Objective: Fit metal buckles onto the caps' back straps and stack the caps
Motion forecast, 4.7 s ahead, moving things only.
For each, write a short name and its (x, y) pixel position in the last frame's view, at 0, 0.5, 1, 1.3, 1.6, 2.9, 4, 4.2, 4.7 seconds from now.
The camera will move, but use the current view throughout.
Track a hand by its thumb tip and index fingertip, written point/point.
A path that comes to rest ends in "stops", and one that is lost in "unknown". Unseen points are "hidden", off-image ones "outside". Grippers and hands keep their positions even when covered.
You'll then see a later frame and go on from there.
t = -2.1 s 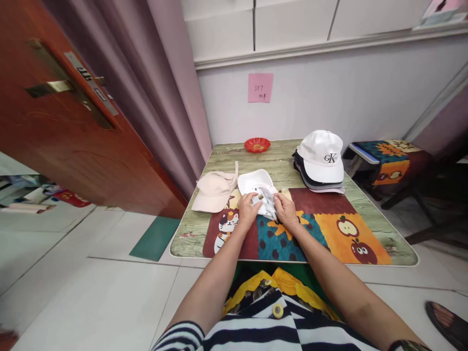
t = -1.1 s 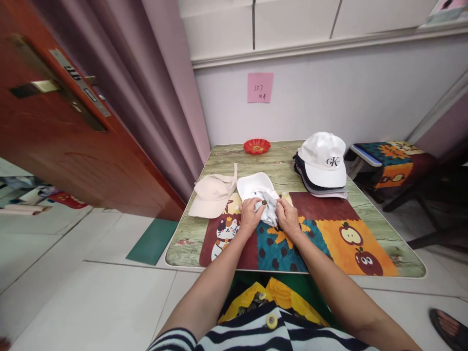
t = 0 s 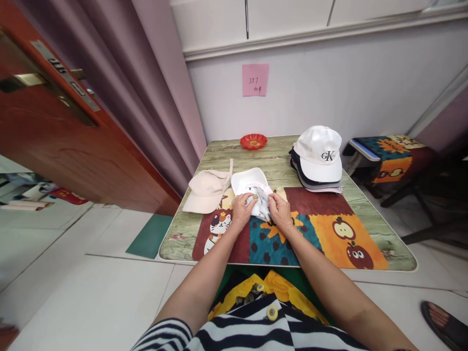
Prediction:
white cap with navy pony logo: (255, 191) (254, 189) (254, 189) (255, 191) (255, 192) (256, 189) (255, 170) (257, 168) (256, 165)
left hand: (256, 200)/(255, 196) (255, 199)/(255, 196) (255, 202)/(254, 196) (256, 202)/(255, 194) (256, 202)/(256, 197) (250, 187)/(251, 184) (249, 167)/(252, 165) (251, 164)/(252, 161) (252, 159)/(249, 157)
right hand: (271, 198)/(266, 198) (269, 197)/(265, 198) (269, 197)/(264, 198) (268, 197)/(264, 198) (269, 197)/(264, 198) (272, 187)/(268, 180) (259, 159)/(260, 163) (263, 155)/(264, 159) (262, 155)/(263, 160)

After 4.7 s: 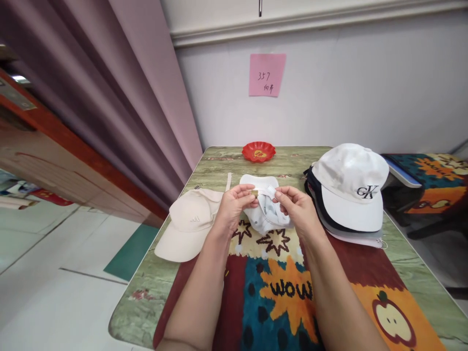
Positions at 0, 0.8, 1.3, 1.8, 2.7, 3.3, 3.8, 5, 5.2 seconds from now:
white cap with navy pony logo: (264, 204) (269, 196) (268, 196) (267, 196) (270, 197) (272, 199) (270, 198) (270, 198) (266, 200)
left hand: (259, 196)/(254, 188) (263, 193)/(257, 192) (264, 193)/(257, 193) (265, 193)/(258, 193) (272, 194)/(266, 195) (272, 197)/(268, 197) (264, 194)/(260, 194) (263, 194)/(260, 194) (257, 199)/(254, 200)
right hand: (274, 192)/(274, 194) (276, 193)/(275, 196) (275, 194)/(275, 197) (274, 197)/(273, 199) (277, 197)/(277, 194) (285, 195)/(282, 200) (282, 194)/(277, 194) (282, 199)/(281, 203) (278, 200)/(279, 209)

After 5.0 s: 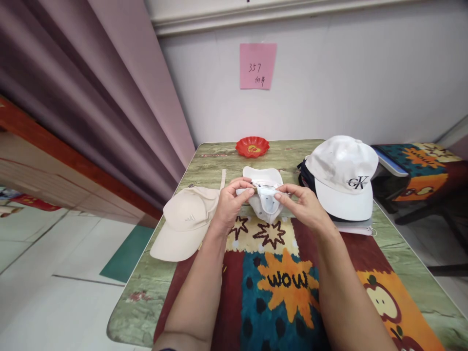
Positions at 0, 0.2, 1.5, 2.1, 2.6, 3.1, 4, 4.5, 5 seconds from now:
white cap with navy pony logo: (264, 194) (260, 196) (260, 198) (260, 198) (260, 199) (260, 198) (255, 198) stops
left hand: (256, 190)/(253, 190) (250, 195)/(248, 196) (263, 206)/(258, 206) (262, 200)/(257, 200) (262, 200)/(257, 201) (262, 201)/(257, 203) (243, 199)/(241, 204) (249, 202)/(244, 207) (251, 203)/(246, 209)
right hand: (275, 194)/(274, 198) (272, 195)/(273, 204) (264, 204)/(262, 206) (263, 199)/(261, 198) (263, 200)/(261, 200) (263, 200)/(261, 202) (270, 195)/(269, 200) (261, 203)/(263, 208) (262, 203)/(267, 210)

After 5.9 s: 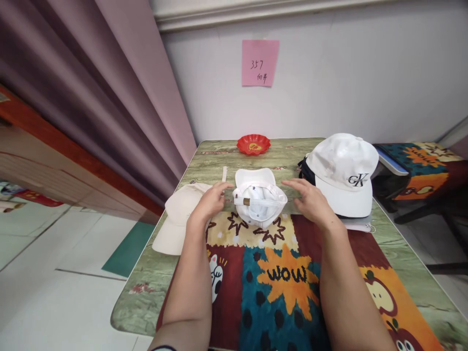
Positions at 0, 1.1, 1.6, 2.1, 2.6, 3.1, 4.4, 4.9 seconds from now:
white cap with navy pony logo: (259, 198) (264, 207) (264, 203) (261, 207) (269, 206) (270, 209) (362, 136) (352, 152)
left hand: (228, 200)/(237, 189) (222, 180)/(244, 174) (221, 183)/(252, 173) unknown
right hand: (298, 200)/(281, 183) (297, 181)/(285, 176) (298, 180)/(284, 176) (291, 182)/(278, 177) (294, 187)/(287, 178) (294, 185)/(285, 177) (406, 168)/(404, 155) (387, 177)/(386, 170)

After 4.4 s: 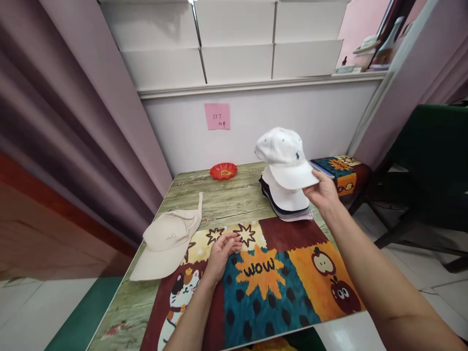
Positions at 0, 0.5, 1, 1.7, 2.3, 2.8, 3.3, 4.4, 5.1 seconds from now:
white cap with navy pony logo: (285, 157) (287, 167) (287, 174) (286, 184) (290, 184) stops
beige cap: (165, 243) (165, 243) (165, 243) (165, 243) (173, 242) (180, 244) (208, 216) (229, 209) (229, 207)
left hand: (237, 238)/(238, 236) (241, 242)/(240, 239) (241, 242)/(241, 239) (241, 242)/(242, 241) (181, 230)/(172, 226) (166, 227)/(157, 235) (190, 202)/(184, 207) (218, 201)/(218, 204) (215, 199)/(213, 200)
right hand: (310, 172)/(308, 165) (309, 180)/(308, 176) unknown

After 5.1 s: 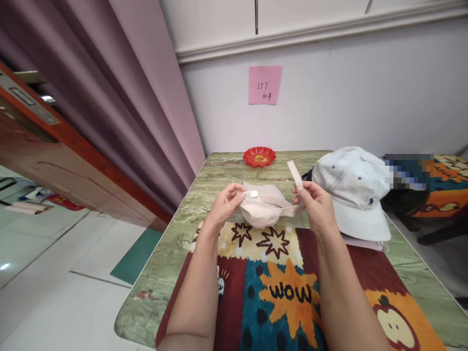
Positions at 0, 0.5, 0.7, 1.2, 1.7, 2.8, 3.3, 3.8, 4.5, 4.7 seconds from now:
left hand: (248, 195)/(246, 194) (256, 200)/(254, 188) (255, 198)/(255, 190) (252, 195)/(255, 189) (258, 197)/(257, 189) (261, 195)/(256, 195) stops
right hand: (296, 186)/(296, 187) (302, 181)/(299, 182) (303, 182)/(302, 180) (290, 184)/(288, 185) (272, 197)/(276, 207) (271, 197)/(271, 202) (269, 199)/(270, 204) (269, 201)/(270, 206) (272, 197)/(271, 200) (270, 197)/(270, 202)

